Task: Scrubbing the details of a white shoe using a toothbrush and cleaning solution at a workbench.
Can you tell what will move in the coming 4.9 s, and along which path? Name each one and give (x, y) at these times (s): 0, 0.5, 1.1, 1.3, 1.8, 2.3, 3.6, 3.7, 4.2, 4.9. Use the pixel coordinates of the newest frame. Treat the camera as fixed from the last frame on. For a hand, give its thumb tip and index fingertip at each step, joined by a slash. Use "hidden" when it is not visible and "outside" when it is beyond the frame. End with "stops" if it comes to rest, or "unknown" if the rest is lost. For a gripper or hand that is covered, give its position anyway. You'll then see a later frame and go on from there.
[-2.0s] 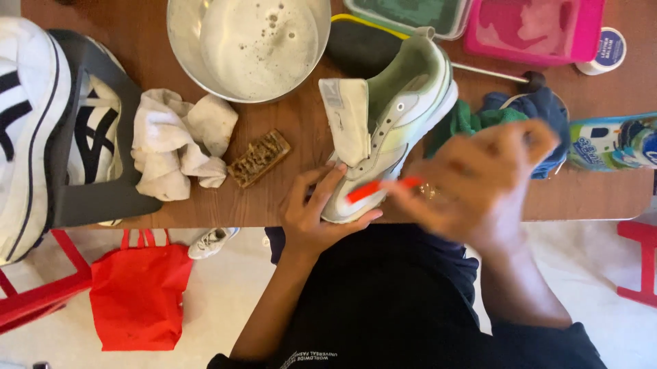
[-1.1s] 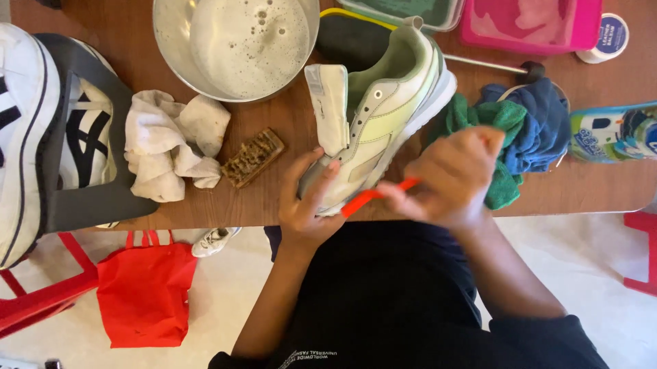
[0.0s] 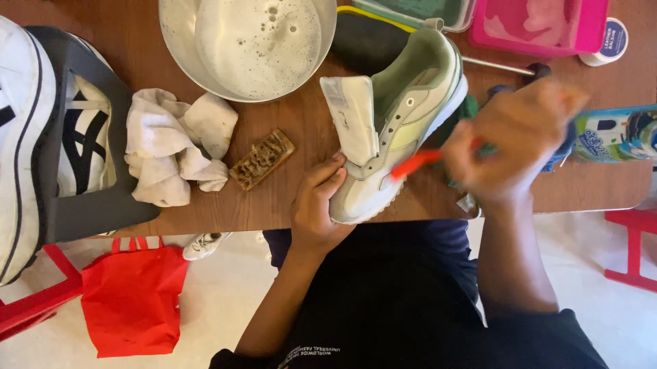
white and pale green sneaker: (395, 125) (399, 129) (399, 126) (417, 146) (435, 166) (381, 208) (383, 165) (383, 166) (381, 174) (381, 174)
red toothbrush: (452, 152) (441, 161) (482, 176) (504, 168) (559, 162) (525, 93) (570, 108) (566, 89) outside (305, 30)
left hand: (371, 190)/(343, 172) (368, 191)/(347, 173) (374, 194)/(356, 173) (389, 211)/(396, 205) (419, 271)/(392, 202) (407, 233)/(391, 259) (402, 201)/(419, 194) (408, 194)/(425, 192) outside outside
right hand: (471, 123)/(479, 149) (442, 129)/(464, 155) (446, 234)/(452, 198) (441, 204)/(461, 187) (469, 237)/(508, 200) (492, 145)/(509, 143) (610, 100)/(568, 113) (590, 94)/(569, 97) (385, 22)/outside (310, 40)/(312, 33)

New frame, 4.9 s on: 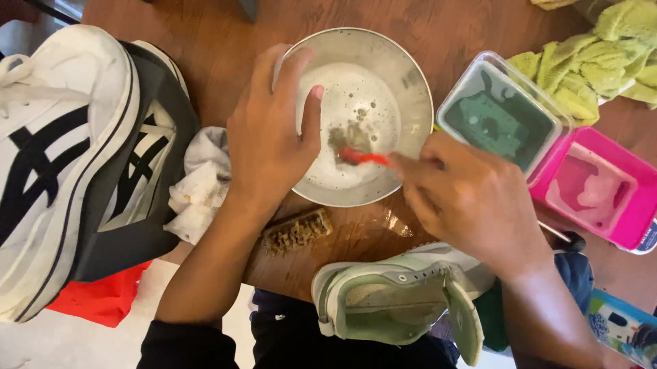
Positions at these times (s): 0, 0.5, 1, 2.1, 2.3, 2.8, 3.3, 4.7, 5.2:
red toothbrush: (392, 162) (391, 153) (554, 131) (625, 242) (628, 242) (575, 200) (580, 205) (496, 325) (477, 319)
left hand: (311, 92)/(308, 55) (309, 95)/(310, 62) (309, 87)/(313, 62) (513, 221)/(553, 215) (517, 232)/(553, 214) (471, 218)/(501, 195) (468, 215)/(494, 196) (444, 334)/(434, 297) (433, 325)/(441, 302)
right hand: (394, 173)/(397, 167) (410, 163)/(403, 161) (612, 153)/(590, 133) (623, 252)/(627, 252) (618, 256)/(631, 255) (579, 219)/(578, 212) (587, 233)/(592, 224) (506, 300)/(513, 326) (494, 292)/(500, 320)

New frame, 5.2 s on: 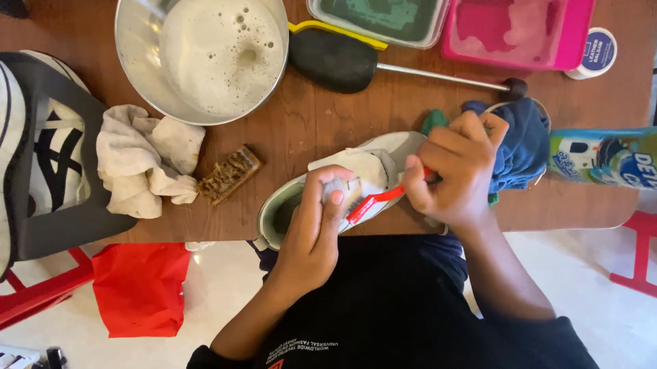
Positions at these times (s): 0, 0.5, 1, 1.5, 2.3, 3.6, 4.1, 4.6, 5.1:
red toothbrush: (406, 189) (411, 172) (405, 173) (412, 164) (427, 159) (410, 139) (398, 173) (418, 133) (382, 160)
left hand: (334, 196)/(350, 178) (352, 223)/(348, 157) (359, 219)/(347, 154) (357, 220)/(350, 164) (350, 193)/(335, 157) (340, 203)/(328, 177) (325, 185)/(328, 177) (347, 197)/(339, 168) (356, 200)/(345, 186)
right hand: (407, 154)/(432, 183) (417, 138)/(441, 160) (411, 137)/(438, 161) (428, 128)/(440, 155) (436, 118)/(456, 145) (413, 91)/(444, 109) (405, 145)/(430, 146) (429, 80)/(448, 105) (388, 117)/(413, 137)

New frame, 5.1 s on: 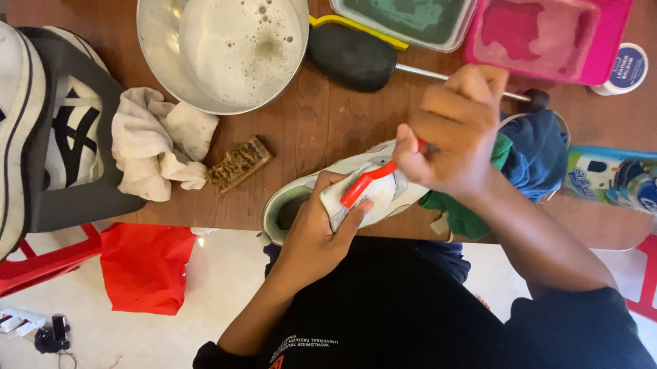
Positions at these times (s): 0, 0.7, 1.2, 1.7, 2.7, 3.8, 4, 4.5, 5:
red toothbrush: (395, 164) (409, 142) (397, 152) (396, 154) (389, 156) (384, 85) (302, 68) (259, 22) (264, 36)
left hand: (365, 203)/(355, 187) (366, 201)/(355, 188) (367, 202)/(358, 189) (368, 204)/(359, 194) (367, 202)/(357, 191) (253, 174)/(248, 157) (242, 108)/(200, 68) (245, 76)/(204, 37) (245, 80)/(200, 37)
right hand: (406, 122)/(429, 144) (423, 99)/(446, 126) (405, 105)/(431, 138) (405, 111)/(433, 142) (394, 115)/(417, 146) (398, 87)/(375, 85) (332, 71)/(306, 54) (275, 22)/(258, 15) (282, 34)/(268, 31)

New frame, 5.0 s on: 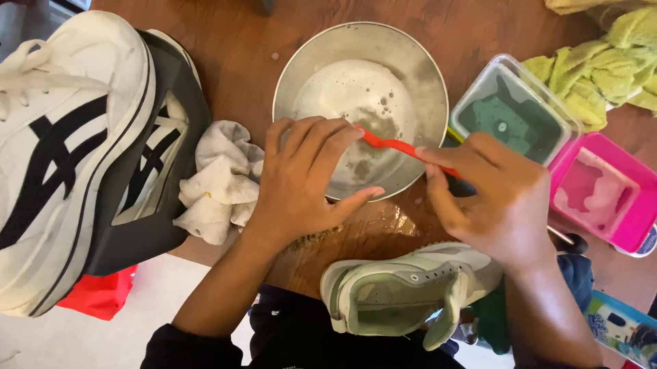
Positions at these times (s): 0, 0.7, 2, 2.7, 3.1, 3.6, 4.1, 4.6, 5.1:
white and pale green sneaker: (409, 287) (409, 287) (409, 287) (409, 287) (409, 287) (409, 287) (423, 279) (427, 283) (425, 278)
red toothbrush: (416, 153) outside (634, 238) (577, 200) (576, 206) (587, 205) (573, 297) (536, 316) (536, 302)
left hand: (385, 186)/(356, 133) (374, 175)/(380, 153) (499, 194)/(536, 185) (490, 196)/(526, 182) (460, 194)/(518, 185) outside/(478, 298) (483, 333)/(500, 298) (494, 340)/(503, 297) (475, 325)/(493, 288)
right hand: (436, 159)/(424, 153) outside (623, 255)/(641, 248) (578, 218)/(584, 214) (590, 222)/(594, 210) (606, 225)/(623, 205) (621, 307)/(596, 295) (566, 294)/(551, 318) (574, 283)/(558, 314)

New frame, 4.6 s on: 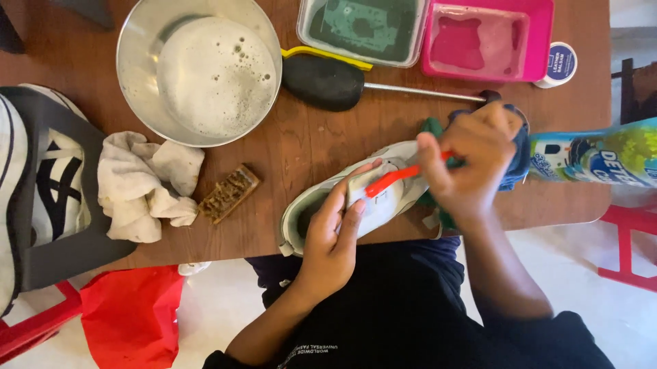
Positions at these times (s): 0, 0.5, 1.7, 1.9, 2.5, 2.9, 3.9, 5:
red toothbrush: (419, 169) (426, 159) (411, 165) (415, 156) (423, 152) (407, 167) (408, 171) (429, 204)
left hand: (361, 200)/(375, 165) (361, 199)/(369, 162) (357, 199)/(367, 176) (362, 199)/(368, 186) (365, 200)/(376, 185) (367, 200)/(376, 176) (366, 200)/(377, 177) (357, 192)/(362, 217)
right hand: (421, 132)/(441, 166) (439, 123)/(456, 162) (422, 130)/(442, 166) (431, 120)/(453, 155) (435, 121)/(463, 158) (413, 130)/(443, 167) (413, 132)/(428, 171) (427, 179)/(450, 198)

